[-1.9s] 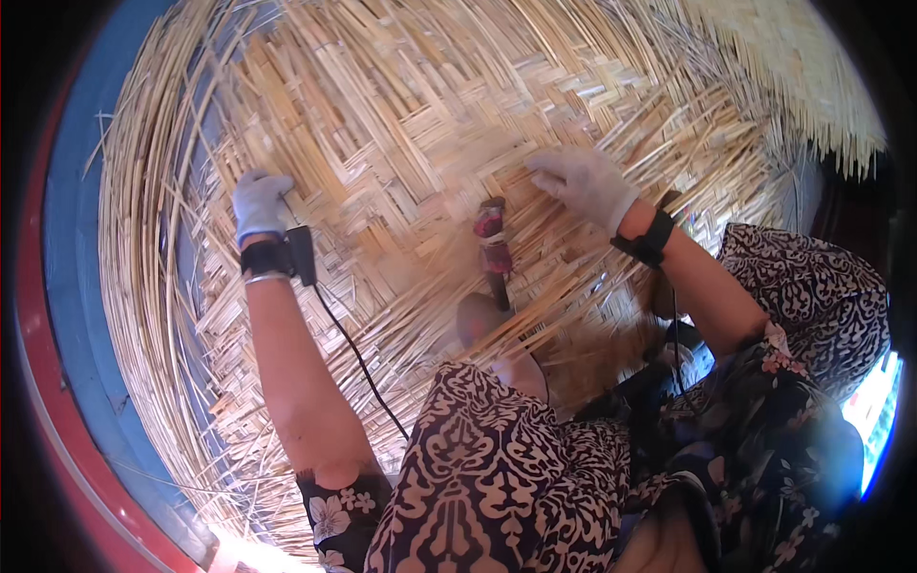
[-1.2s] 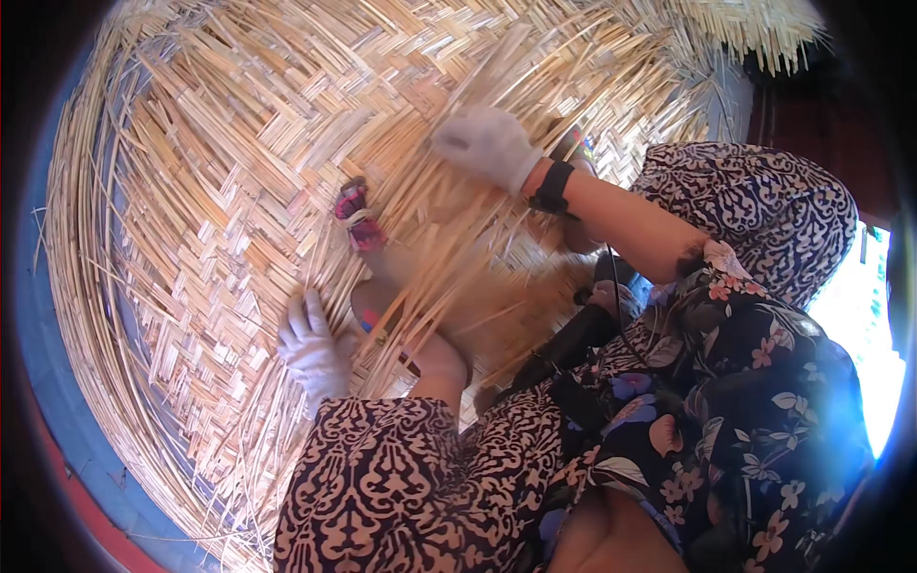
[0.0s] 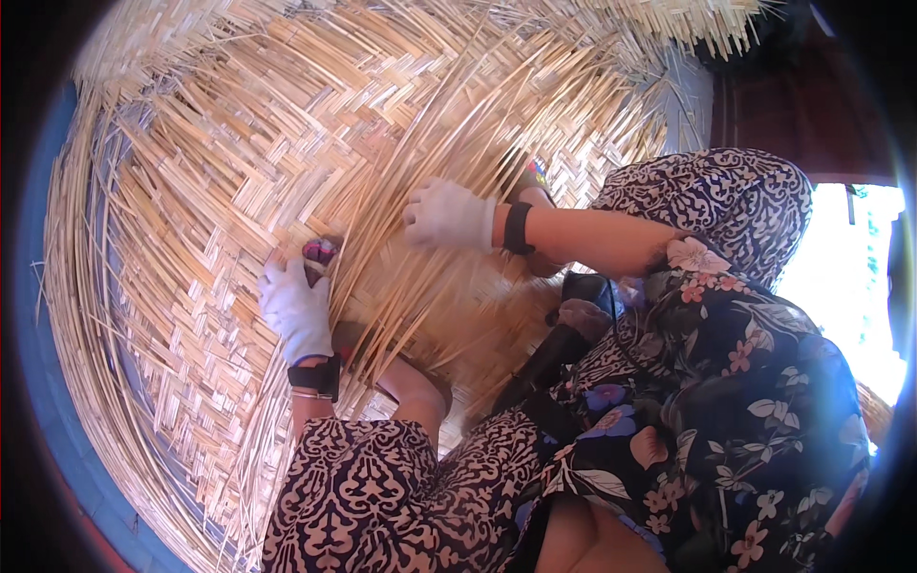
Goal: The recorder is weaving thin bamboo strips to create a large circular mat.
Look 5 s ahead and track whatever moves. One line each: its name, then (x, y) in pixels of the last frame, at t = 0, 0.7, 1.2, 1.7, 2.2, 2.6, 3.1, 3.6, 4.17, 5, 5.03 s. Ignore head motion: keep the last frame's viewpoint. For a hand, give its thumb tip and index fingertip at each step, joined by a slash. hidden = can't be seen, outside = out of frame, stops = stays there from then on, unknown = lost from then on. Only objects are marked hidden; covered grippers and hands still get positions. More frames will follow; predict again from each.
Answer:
long thin bamboo strip: hidden (408, 172) (439, 129) (464, 77) (493, 47) (404, 87) (244, 209) (259, 236) (274, 254) (234, 183) (234, 183)
left hand: (318, 280)/(295, 263) (297, 276)/(280, 250) (334, 298)/(328, 283) (327, 296)/(322, 283) (379, 303)/(337, 272) (181, 321)/(146, 293) (187, 271)/(191, 258) (229, 264)/(234, 254) (236, 283)/(237, 276) (180, 231)/(167, 238) (184, 231)/(171, 239)
right hand: (422, 246)/(418, 243) (404, 164)/(409, 173) (458, 92)/(449, 100) (481, 36)/(478, 53) (515, 16)/(507, 24) outside (269, 194)/(251, 184) (292, 211)/(283, 202) (298, 236)/(304, 225) (248, 111)/(279, 111) (252, 112)/(282, 112)

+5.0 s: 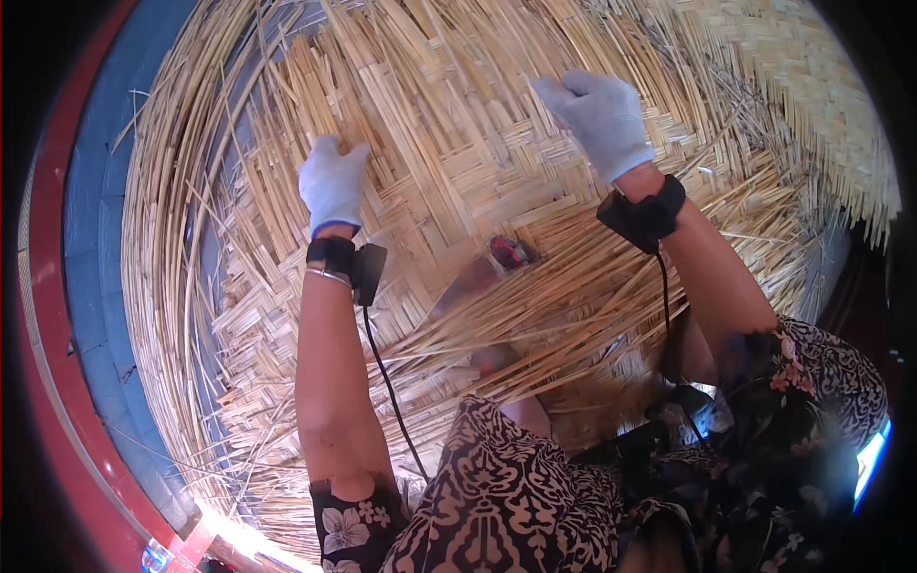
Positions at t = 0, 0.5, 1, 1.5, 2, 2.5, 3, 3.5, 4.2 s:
long thin bamboo strip: (494, 150) (494, 150) (494, 150) (494, 150) (494, 150) (494, 150) (452, 125) (458, 125) (469, 148)
left hand: (360, 149)/(336, 147) (359, 145)/(352, 141) (373, 146)/(367, 142) (287, 110)/(350, 96) (357, 75)/(390, 84) (386, 82)/(401, 72) (323, 179)/(322, 171) (353, 170)/(336, 182) (366, 184)/(346, 184)
right hand: (536, 88)/(559, 107) (543, 93)/(561, 119) (517, 84)/(521, 102) (458, 102)/(467, 96) (451, 83)/(444, 92) (446, 84)/(435, 90) (493, 121)/(495, 114) (503, 103)/(516, 99) (490, 107)/(504, 99)

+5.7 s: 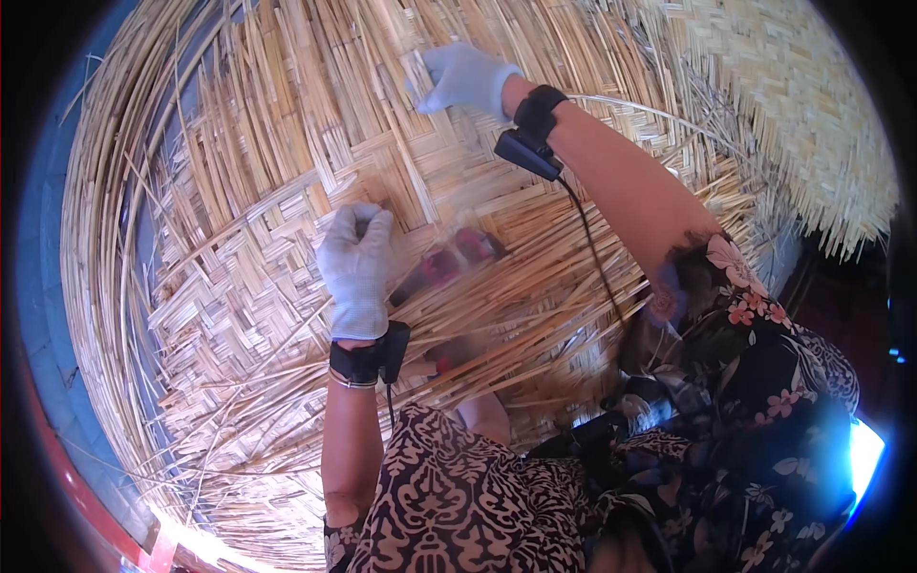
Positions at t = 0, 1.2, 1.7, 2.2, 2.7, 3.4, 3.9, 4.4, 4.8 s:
left hand: (383, 215)/(381, 215) (224, 232)/(236, 222) (197, 231)/(213, 222) (172, 187)/(204, 172) (242, 138)/(247, 148) (176, 210)/(172, 195) (162, 255)/(164, 240) (199, 220)/(202, 216) (182, 239)/(177, 229)
right hand: (423, 102)/(425, 79) (412, 93)/(433, 74) (404, 85)/(418, 61) (264, 192)/(279, 182) (267, 155)/(287, 145) (285, 166)/(283, 164) (201, 238)/(206, 221) (190, 229)/(201, 222) (217, 216)/(218, 205)

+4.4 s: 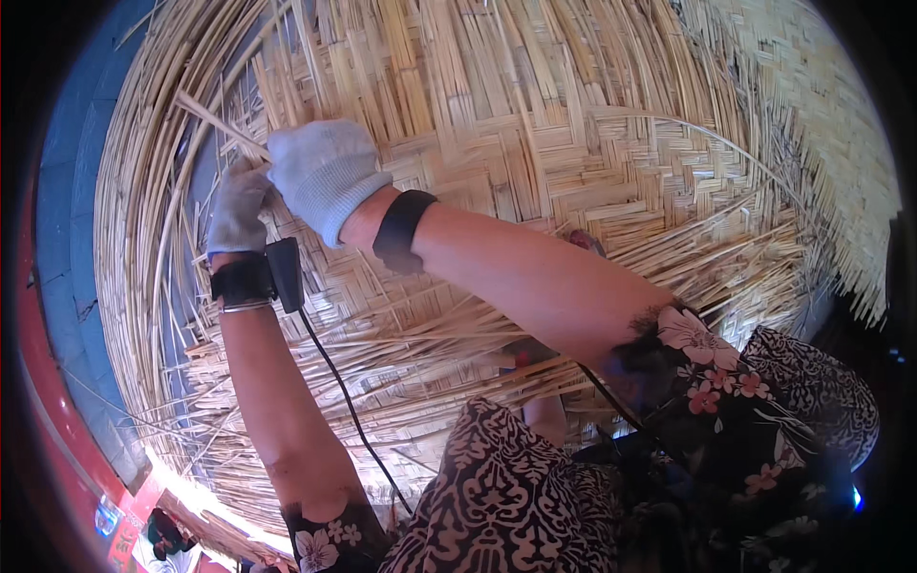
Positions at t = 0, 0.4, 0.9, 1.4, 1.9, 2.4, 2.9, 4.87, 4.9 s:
knife with cloth-wrapped handle: (573, 241) (573, 241) (573, 241) (551, 254) (798, 65) (725, 176) (762, 152) (698, 189) (698, 189)
long thin bamboo strip: (537, 117) (537, 117) (537, 117) (537, 117) (537, 117) (537, 117) (537, 117) (537, 117) (672, 107)
left hand: (282, 162)/(285, 158) (260, 178)/(254, 166) (304, 224)/(292, 210) (338, 224)/(324, 199) (297, 288)/(292, 252) unknown
right hand: (277, 166)/(291, 162) (306, 161)/(306, 150) (634, 123)/(616, 106) (553, 252)/(551, 242) (784, 121)/(746, 95) (728, 146)/(717, 152) (777, 138)/(766, 123) (835, 163)/(803, 164) (807, 148)/(777, 155)

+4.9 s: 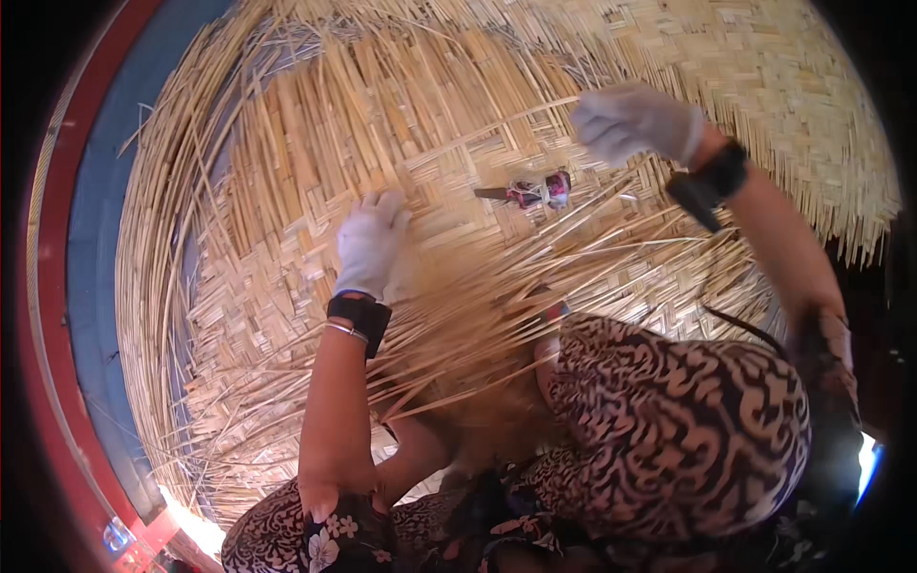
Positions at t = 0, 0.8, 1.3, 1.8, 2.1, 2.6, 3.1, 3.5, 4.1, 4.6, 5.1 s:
long thin bamboo strip: (476, 133) hidden hidden (461, 167) (484, 160) hidden hidden hidden (525, 137) hidden hidden
left hand: (396, 224)/(392, 209) (403, 146)/(401, 157) (395, 137)/(393, 144) (395, 159)/(401, 150) (452, 155)/(454, 138) (444, 127)/(434, 132) (442, 123)/(431, 134) (461, 130)/(455, 123) (519, 140)/(523, 122) (524, 98)/(517, 101) (526, 145)/(525, 134)
right hand: (587, 91)/(577, 119) (423, 138)/(427, 118) (405, 150)/(427, 137) (466, 129)/(466, 119) (522, 117)/(520, 110) (471, 113)/(484, 105) (459, 116)/(469, 111) (474, 101)/(471, 103) (571, 85)/(555, 86) (531, 64)/(527, 69) (522, 86)/(521, 86)

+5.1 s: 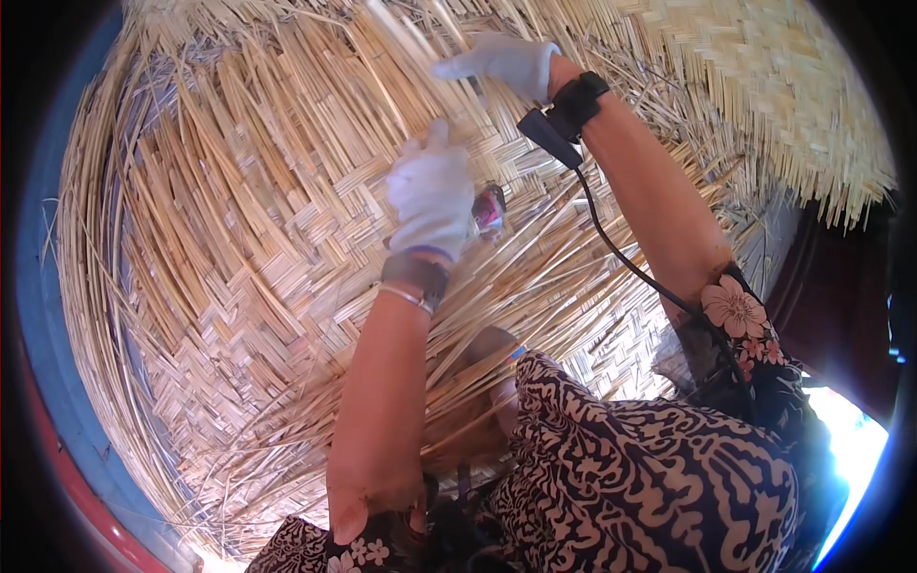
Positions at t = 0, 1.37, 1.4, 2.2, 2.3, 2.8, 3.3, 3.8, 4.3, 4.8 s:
long thin bamboo strip: hidden (394, 442) (393, 449) (337, 404) (309, 367) (360, 356) (367, 362) (369, 369) (368, 375) (359, 382)
left hand: (452, 149)/(449, 133) (436, 427)/(438, 400) (449, 431)/(451, 406) (299, 421)/(308, 393) (314, 403)/(312, 374) (319, 367)/(323, 353) (329, 366)/(336, 358) (329, 371)/(337, 375) (332, 379)/(338, 382) (280, 396)/(290, 382)
right hand: (435, 72)/(437, 66) (489, 217)/(481, 210) (496, 219)/(489, 213) (389, 381)/(369, 358) (387, 371)/(384, 364) (402, 344)/(384, 336) (399, 352)/(400, 343) (400, 374)/(394, 355) (400, 377)/(403, 362) (416, 382)/(402, 366)

